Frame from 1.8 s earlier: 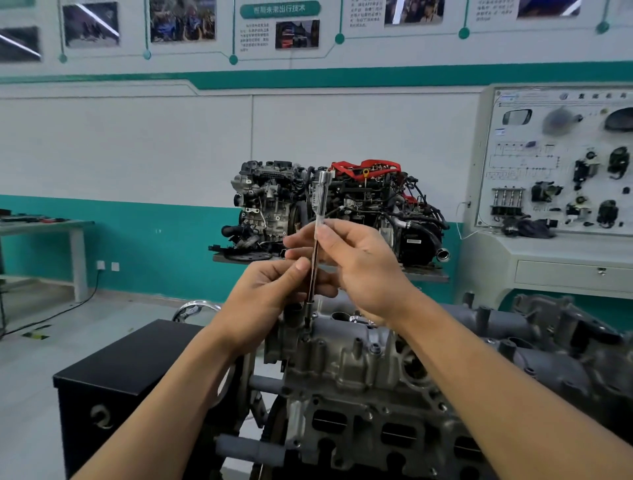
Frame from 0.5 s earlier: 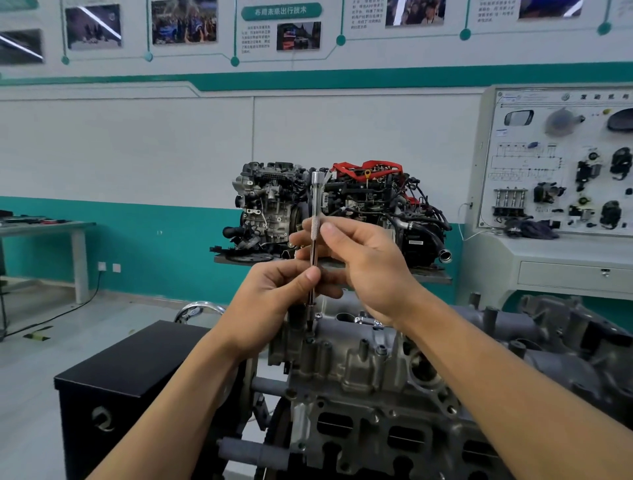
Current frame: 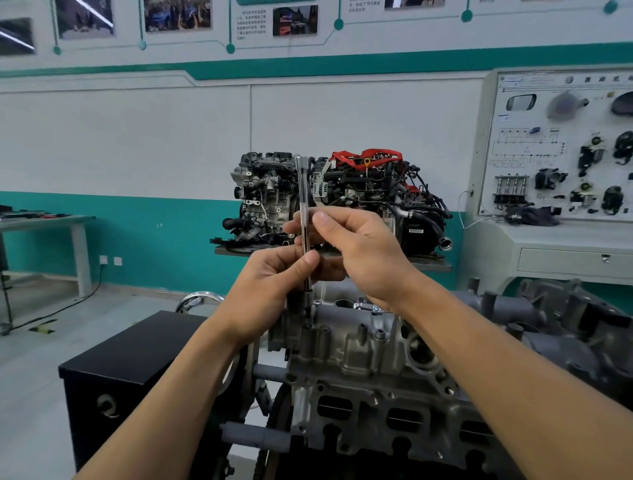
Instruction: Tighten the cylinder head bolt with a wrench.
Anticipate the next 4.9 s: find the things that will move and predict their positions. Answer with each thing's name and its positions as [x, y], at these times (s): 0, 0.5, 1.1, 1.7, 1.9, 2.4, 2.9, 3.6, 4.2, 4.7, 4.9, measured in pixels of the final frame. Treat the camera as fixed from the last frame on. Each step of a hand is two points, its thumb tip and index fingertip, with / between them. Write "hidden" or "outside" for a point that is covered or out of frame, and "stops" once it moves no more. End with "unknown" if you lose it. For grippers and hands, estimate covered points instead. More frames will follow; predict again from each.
chrome socket extension bar with bit: [306, 234] [311, 234] [316, 235] [314, 236] [312, 236] [315, 236] [312, 236] [316, 152] [317, 232] [311, 235] [319, 240]
left hand: [318, 249]/[337, 256] [319, 252]/[333, 258] [315, 249]/[338, 253] [320, 257]/[328, 265] [311, 252]/[332, 254] [310, 249]/[333, 253] [313, 254]/[324, 258] [317, 179]/[329, 182] [318, 307]/[320, 294] [318, 301]/[318, 299] [313, 304]/[317, 303]
right hand: [315, 215]/[293, 226] [310, 213]/[298, 218] [309, 218]/[303, 229] [304, 214]/[307, 219] [314, 213]/[294, 222] [313, 211]/[302, 222] [315, 212]/[301, 219] [320, 135]/[308, 143] [321, 209]/[310, 210] [309, 214]/[297, 219] [313, 227]/[306, 222]

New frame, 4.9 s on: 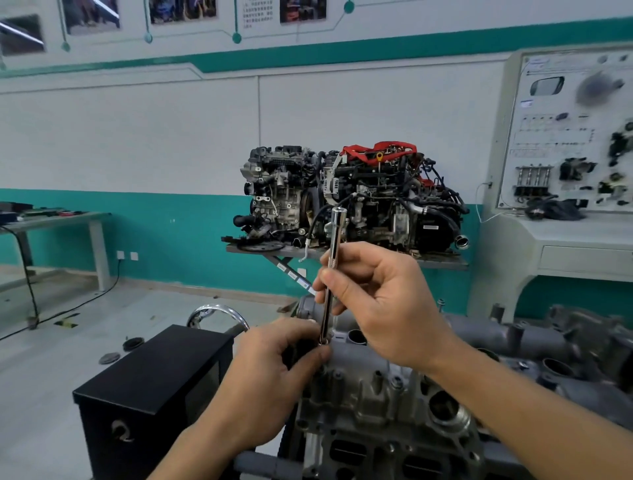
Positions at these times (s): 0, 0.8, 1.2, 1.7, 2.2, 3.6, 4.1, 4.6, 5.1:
chrome socket extension bar with bit: [330, 281] [340, 229] [337, 233] [344, 234] stops
left hand: [325, 348]/[329, 346] [338, 264]/[344, 266] [339, 269]/[345, 270] [350, 254]/[339, 256] [345, 250]/[343, 254] [343, 249]/[343, 256] [337, 248]/[345, 254] stops
right hand: [323, 272]/[316, 266] [339, 203]/[333, 211] [335, 207]/[328, 212] [336, 225]/[347, 223] [336, 216]/[335, 221] [331, 218]/[338, 221] [338, 213]/[330, 222] [342, 210]/[332, 220] [337, 214]/[336, 223]

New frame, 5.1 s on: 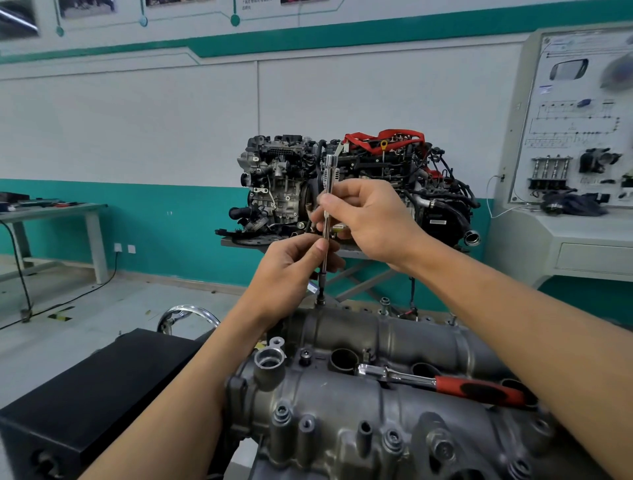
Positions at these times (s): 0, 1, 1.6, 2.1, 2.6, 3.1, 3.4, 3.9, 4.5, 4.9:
chrome socket extension bar with bit: [326, 227] [326, 228] [327, 228] [327, 230] [327, 228] [327, 228] [355, 206] [401, 218] [398, 223] [396, 225]
left hand: [324, 241]/[337, 249] [330, 245]/[328, 252] [327, 243]/[337, 248] [336, 250]/[337, 263] [327, 250]/[338, 251] [325, 265]/[333, 270] [356, 247]/[365, 251] [396, 260]/[394, 267] [404, 266]/[396, 268] [404, 253]/[386, 255]
right hand: [321, 198]/[320, 208] [315, 195]/[322, 207] [324, 203]/[316, 210] [316, 201]/[323, 214] [326, 205]/[315, 215] [328, 202]/[319, 215] [354, 175]/[343, 188] [403, 192]/[393, 203] [399, 196]/[390, 202] [395, 193]/[388, 201]

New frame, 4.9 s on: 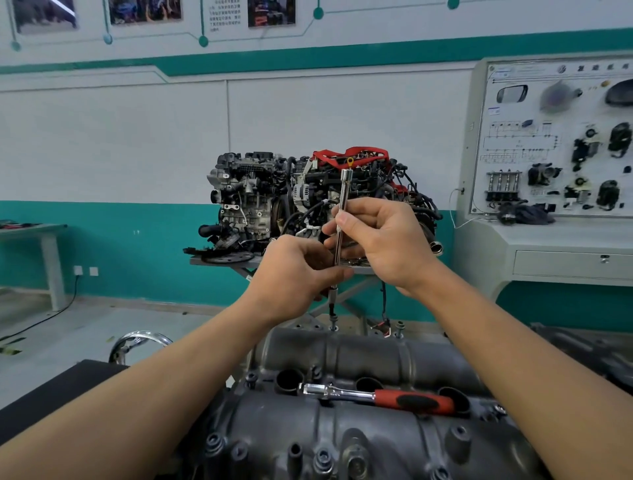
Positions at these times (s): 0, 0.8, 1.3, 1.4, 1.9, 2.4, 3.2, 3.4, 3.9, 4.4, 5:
left hand: [349, 269]/[334, 271] [342, 257]/[345, 266] [345, 271]/[344, 275] [358, 274]/[346, 274] [346, 270]/[344, 268] [341, 277]/[348, 275] [347, 278]/[348, 275] [342, 271]/[345, 270] [342, 269]/[346, 278] [345, 268]/[346, 277] [349, 264]/[348, 274]
right hand: [336, 212]/[329, 220] [337, 214]/[328, 210] [336, 215]/[328, 229] [329, 221]/[348, 231] [327, 226]/[336, 222] [334, 226]/[326, 233] [331, 231]/[341, 239] [330, 226]/[333, 220] [336, 226]/[328, 230] [339, 227]/[330, 235] [338, 230]/[330, 243]

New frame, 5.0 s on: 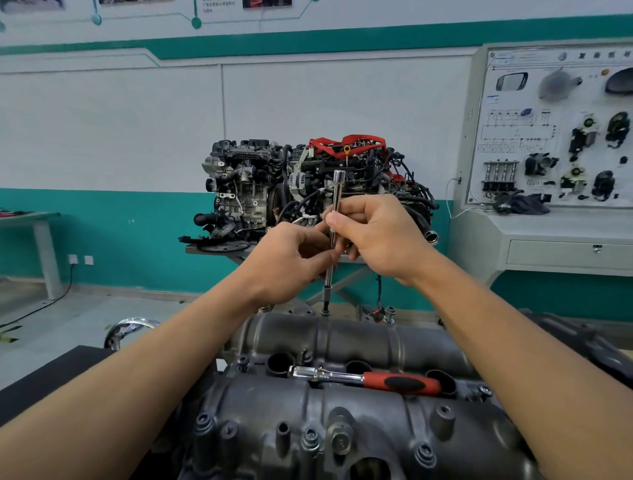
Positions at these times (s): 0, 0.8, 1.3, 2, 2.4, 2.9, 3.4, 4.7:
chrome socket extension bar with bit: [332, 240] [327, 242] [330, 240] [398, 233] [401, 232] [402, 236] [399, 237] [399, 241]
left hand: [340, 251]/[340, 261] [336, 288]/[327, 293] [337, 279]/[330, 286] [405, 278]/[397, 282] [403, 277]/[396, 283] [411, 265]/[395, 268] [404, 256]/[401, 264] [404, 267]/[405, 272]
right hand: [330, 217]/[321, 230] [320, 220]/[318, 234] [324, 208]/[323, 225] [397, 193]/[386, 218] [404, 194]/[390, 208] [387, 213]/[410, 219] [395, 207]/[402, 211] [397, 214]/[392, 216]

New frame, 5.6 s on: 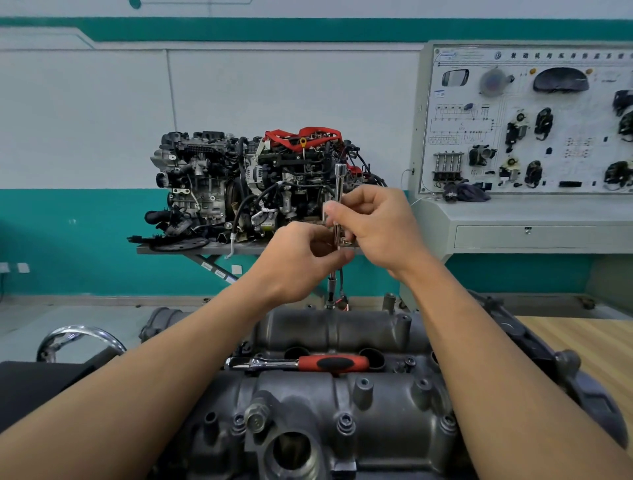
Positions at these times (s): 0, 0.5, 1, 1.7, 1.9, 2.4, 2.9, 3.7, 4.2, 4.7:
chrome socket extension bar with bit: [336, 233] [337, 234] [337, 235] [334, 235] [333, 236] [395, 192] [404, 223] [404, 227] [395, 227] [396, 228]
left hand: [349, 250]/[344, 253] [349, 248]/[338, 255] [340, 253]/[336, 260] [338, 251]/[332, 259] [336, 250]/[332, 259] [394, 219]/[397, 230] [404, 246]/[407, 250] [400, 247]/[398, 255] [401, 249]/[400, 262] [407, 256]/[398, 266]
right hand: [327, 204]/[334, 216] [323, 210]/[343, 210] [321, 206]/[335, 207] [328, 215]/[321, 228] [327, 215]/[326, 228] [389, 162]/[386, 184] [407, 198]/[400, 217] [394, 206]/[404, 211] [391, 214]/[388, 213] [391, 214]/[391, 217]

